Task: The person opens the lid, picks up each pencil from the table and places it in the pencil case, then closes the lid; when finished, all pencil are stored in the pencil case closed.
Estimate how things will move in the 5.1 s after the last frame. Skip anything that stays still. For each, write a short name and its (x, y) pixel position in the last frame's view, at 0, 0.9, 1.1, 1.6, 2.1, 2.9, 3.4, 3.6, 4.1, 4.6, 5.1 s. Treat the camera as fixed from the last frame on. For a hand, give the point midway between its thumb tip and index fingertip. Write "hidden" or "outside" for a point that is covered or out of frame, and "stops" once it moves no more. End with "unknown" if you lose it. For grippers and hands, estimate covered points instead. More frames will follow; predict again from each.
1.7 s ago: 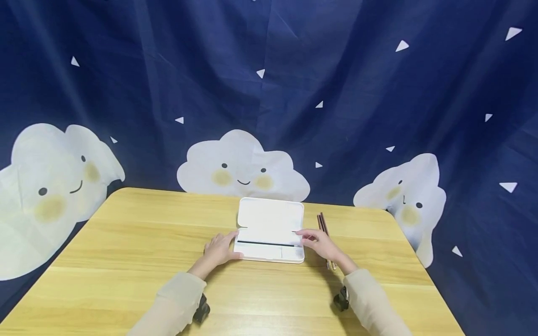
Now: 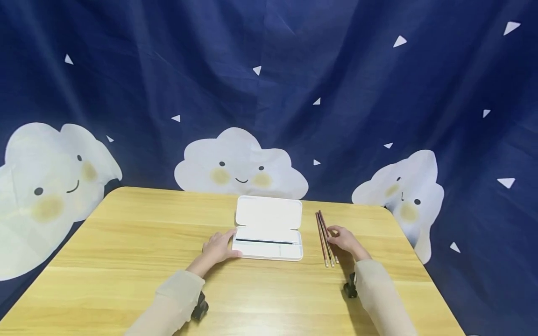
pink pencil: (329, 236) (331, 237) (332, 234) (333, 220) (328, 211) (295, 217) (279, 227) (276, 230) (267, 237) stops
right hand: (326, 235) (329, 236) (331, 233) (332, 221) (327, 212) (299, 223) (285, 232) (280, 235) (272, 240) (269, 239) (268, 239)

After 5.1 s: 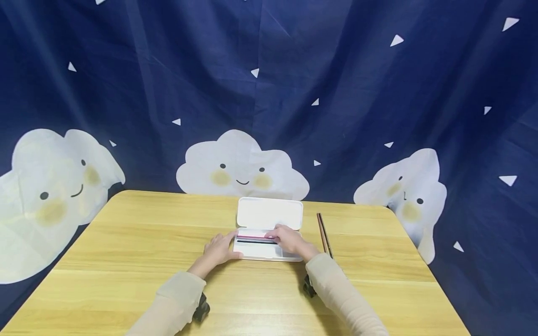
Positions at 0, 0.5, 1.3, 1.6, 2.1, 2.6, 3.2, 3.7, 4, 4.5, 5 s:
right hand: (269, 240) (269, 241) (275, 236) (280, 233) (292, 229) (306, 231) (317, 231) (323, 231) stops

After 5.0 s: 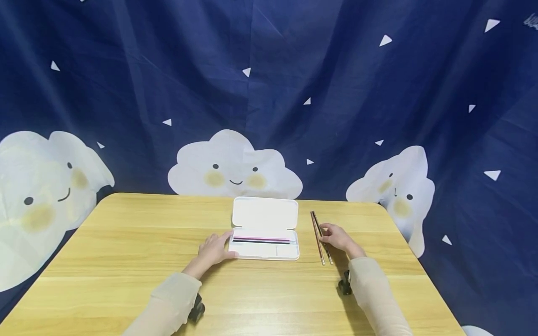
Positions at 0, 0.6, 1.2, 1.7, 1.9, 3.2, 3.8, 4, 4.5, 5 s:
black pencil: (323, 237) (323, 234) (328, 237) (329, 237) (327, 237) (310, 224) (302, 221) (300, 224) (294, 228) (286, 231)
right hand: (318, 233) (320, 233) (321, 233) (325, 233) (326, 232) (312, 221) (304, 223) (301, 225) (293, 228) (288, 230)

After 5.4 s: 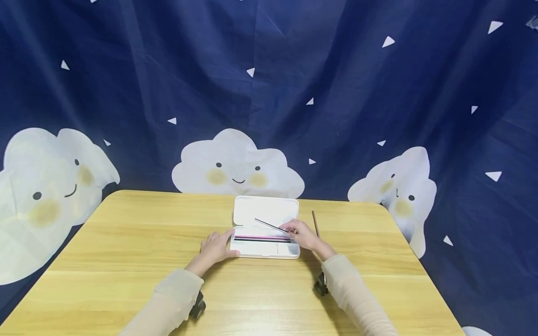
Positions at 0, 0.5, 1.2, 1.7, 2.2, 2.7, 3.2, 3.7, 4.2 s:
black pencil: (280, 229) (274, 232) (268, 232) (265, 232) (263, 233) stops
right hand: (282, 232) (277, 235) (270, 234) (267, 233) (265, 235) (264, 235) (263, 237) (266, 236) (286, 230)

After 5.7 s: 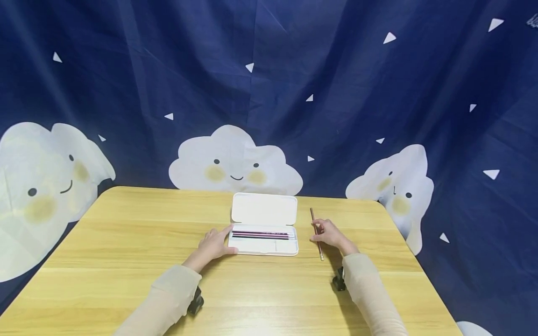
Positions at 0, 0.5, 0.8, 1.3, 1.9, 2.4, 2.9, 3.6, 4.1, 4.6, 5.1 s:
red pencil: (317, 234) (317, 234) (317, 233) (316, 233) (313, 217) (299, 214) (281, 221) (266, 227) (261, 228) stops
right hand: (311, 231) (312, 230) (312, 230) (313, 232) (313, 219) (301, 218) (285, 225) (271, 229) (265, 230) stops

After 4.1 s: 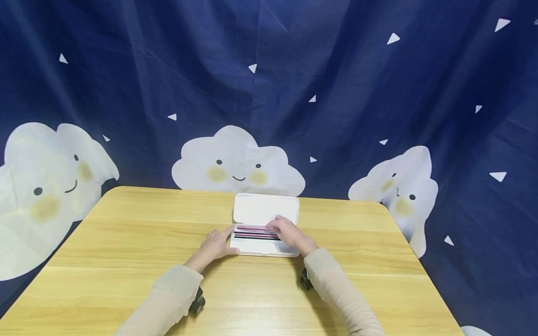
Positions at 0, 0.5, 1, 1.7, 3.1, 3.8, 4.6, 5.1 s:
white pencil case lid: (266, 209) (266, 209) (266, 209) (266, 209) (266, 209) (267, 210) (268, 214) (265, 226)
right hand: (267, 230) (266, 231) (266, 231) (274, 228) (299, 210) (294, 210) (299, 212) (299, 222)

